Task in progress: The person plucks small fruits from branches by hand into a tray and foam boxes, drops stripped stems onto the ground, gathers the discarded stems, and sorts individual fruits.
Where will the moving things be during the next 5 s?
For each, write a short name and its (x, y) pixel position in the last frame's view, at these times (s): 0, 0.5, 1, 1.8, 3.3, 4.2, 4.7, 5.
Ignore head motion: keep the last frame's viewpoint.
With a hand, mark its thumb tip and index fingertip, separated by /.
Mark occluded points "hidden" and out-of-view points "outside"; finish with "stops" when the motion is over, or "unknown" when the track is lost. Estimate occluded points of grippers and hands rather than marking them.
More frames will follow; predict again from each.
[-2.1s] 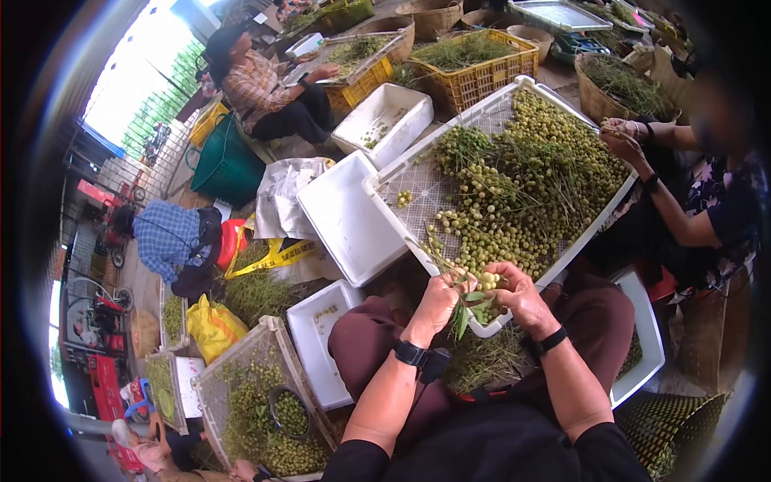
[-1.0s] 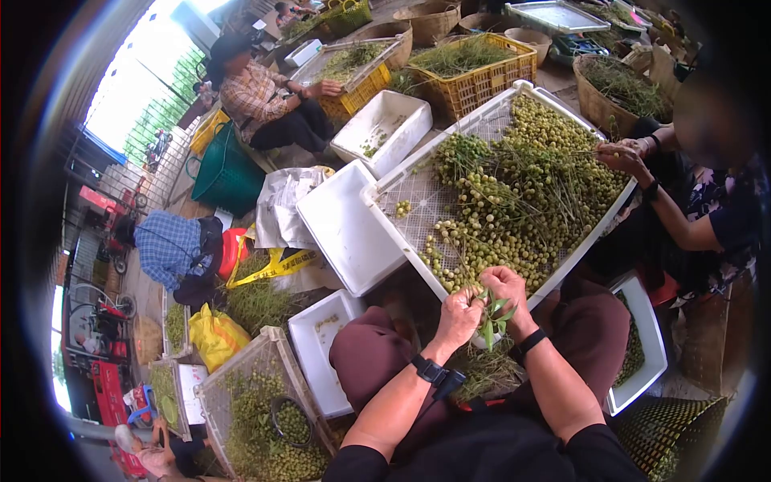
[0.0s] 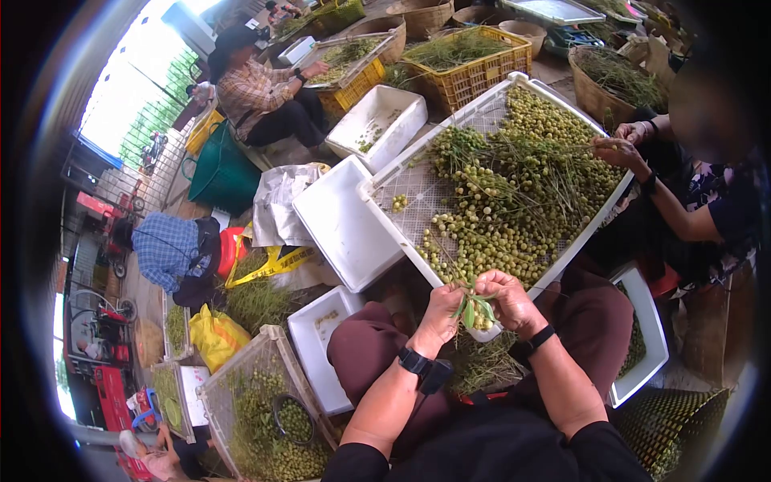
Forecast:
leafy fruit branch bunch: (472, 302) (466, 304) (471, 306) (459, 303) (449, 297) stops
left hand: (471, 285)/(477, 285) (470, 283)/(477, 289) (468, 287)/(473, 289) (459, 283)/(462, 281) (449, 282)/(458, 282) (453, 285)/(461, 289) (451, 281)/(456, 283) (452, 281)/(456, 282)
right hand: (480, 281)/(481, 284) (481, 286)/(478, 285) (489, 283)/(490, 285) (483, 295)/(483, 298) (495, 281)/(486, 281) (478, 299)/(481, 295) (477, 301)/(477, 306) (481, 303)/(480, 306)

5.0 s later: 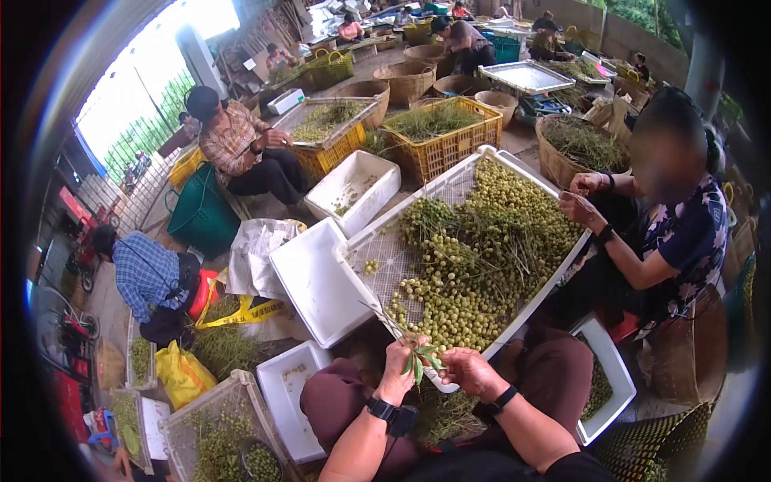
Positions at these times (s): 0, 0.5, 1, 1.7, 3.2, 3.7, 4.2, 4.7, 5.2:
leafy fruit branch bunch: (418, 351) (406, 344) (421, 345) (428, 356) (435, 357) (437, 357) (418, 351) (424, 363) (425, 362)
right hand: (446, 355)/(445, 359) (477, 339)/(475, 330) (613, 191)/(613, 183) (467, 337)/(450, 344) (456, 341)/(452, 345) (466, 330)/(464, 330) (458, 338)/(449, 348) (450, 344)/(435, 355) (447, 350)/(437, 358)

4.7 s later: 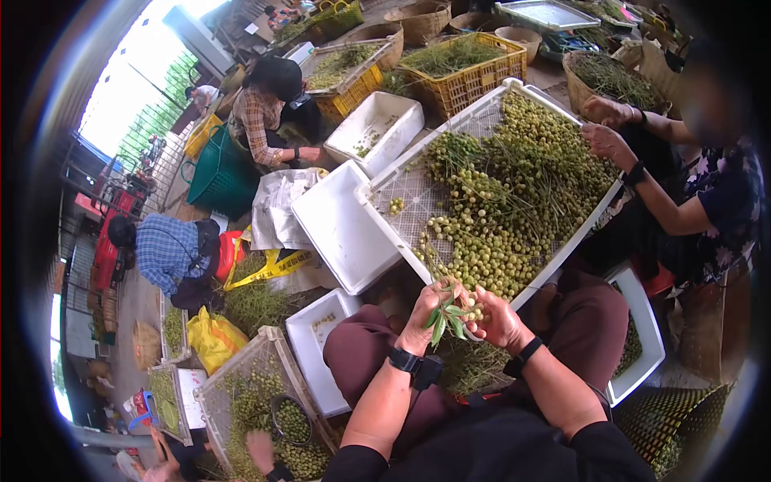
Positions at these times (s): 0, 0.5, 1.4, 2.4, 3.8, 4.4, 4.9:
leafy fruit branch bunch: (452, 310) (452, 309) (460, 314) (426, 294) (449, 294) (429, 282) (457, 304)
left hand: (452, 287)/(458, 294) (451, 288)/(460, 295) (461, 289)/(468, 295) (418, 274)/(432, 279) (441, 273)/(446, 276) (422, 271)/(437, 271) (458, 290)/(464, 283)
right hand: (480, 289)/(464, 301) (476, 295)/(465, 303) (486, 298)/(481, 296) (496, 265)/(495, 263) (474, 306)/(475, 311) (499, 280)/(490, 284) (517, 262)/(482, 280)

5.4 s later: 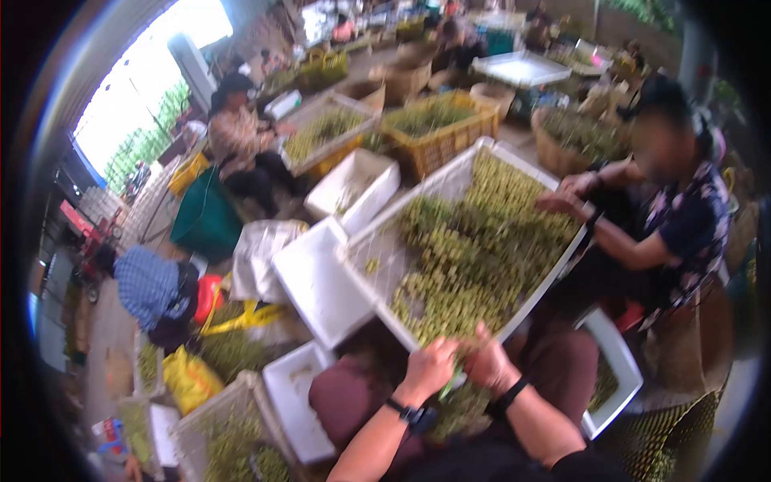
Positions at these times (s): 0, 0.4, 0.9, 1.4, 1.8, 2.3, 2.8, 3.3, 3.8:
leafy fruit branch bunch: (457, 365) (452, 359) (447, 365) (452, 365) (447, 370) (459, 363) (458, 360) (465, 363) (455, 386)
left hand: (450, 353)/(457, 345) (449, 348)/(446, 347) (444, 352)/(438, 352) (446, 352)/(447, 356) (446, 354)/(447, 354) (457, 361)/(462, 352) (451, 361)/(453, 358) (453, 372)/(457, 363) (446, 385)/(448, 384)
right hand: (480, 323)/(451, 341) (461, 344)/(455, 351) (451, 351)/(449, 351) (468, 344)/(465, 343) (496, 322)/(468, 338) (484, 330)/(458, 347) (467, 334)/(454, 349) (467, 359)/(460, 368) (479, 367)/(478, 365)

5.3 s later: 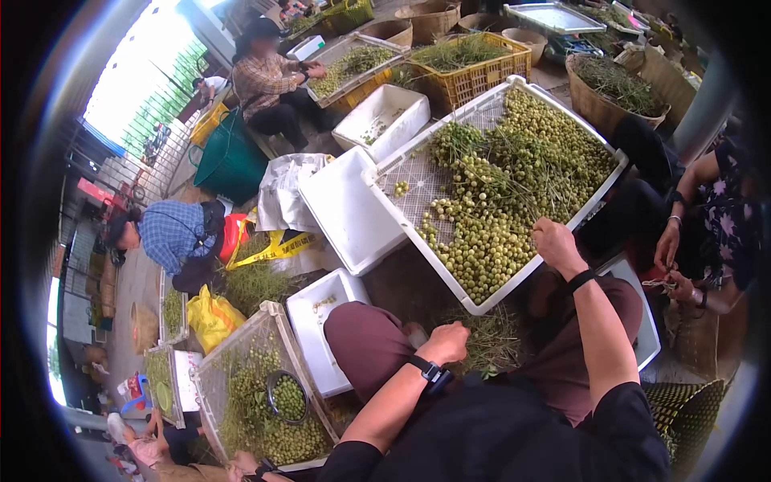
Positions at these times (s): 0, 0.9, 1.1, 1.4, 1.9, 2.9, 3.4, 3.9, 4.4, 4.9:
small fruit sprig: hidden (470, 302) (460, 290) (470, 292) (482, 286) (460, 312) hidden hidden hidden hidden
left hand: (464, 347)/(463, 339) (478, 288)/(481, 296) (449, 270)/(462, 277) (453, 270)/(465, 274) (458, 268)/(469, 269) (456, 313)/(461, 309) (450, 334)/(453, 323) (467, 309)/(467, 296) (429, 262)/(432, 254) (427, 263)/(428, 256)
right hand: (535, 233)/(537, 233) (523, 248)/(517, 244) (512, 275)/(500, 278) (489, 290)/(473, 288) (490, 286)/(490, 286) (541, 238)/(518, 244) (498, 273)/(497, 273) (498, 343)/(491, 346) (476, 332)/(475, 332) (473, 328)/(475, 323)

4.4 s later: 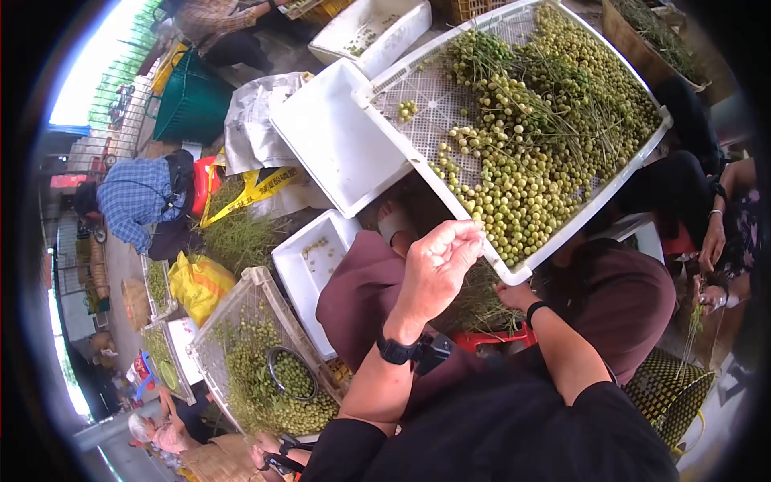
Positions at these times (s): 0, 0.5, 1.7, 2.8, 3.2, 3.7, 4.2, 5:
single small pale fruit: hidden hidden hidden (513, 234) (523, 220) hidden hidden hidden
left hand: (475, 242)/(477, 226) (466, 236)/(465, 223) (506, 251)/(511, 247) (507, 215)/(520, 217) (517, 208)/(526, 210) (510, 218)/(516, 217) (497, 230)/(505, 228) (506, 232)/(511, 231)
right hand: (497, 288)/(495, 287) (494, 282)/(495, 275) (519, 312)/(520, 314) (520, 276)/(520, 277) (508, 284)/(511, 284) (501, 263)/(504, 264) (504, 261)/(506, 262) (505, 254)/(507, 252)

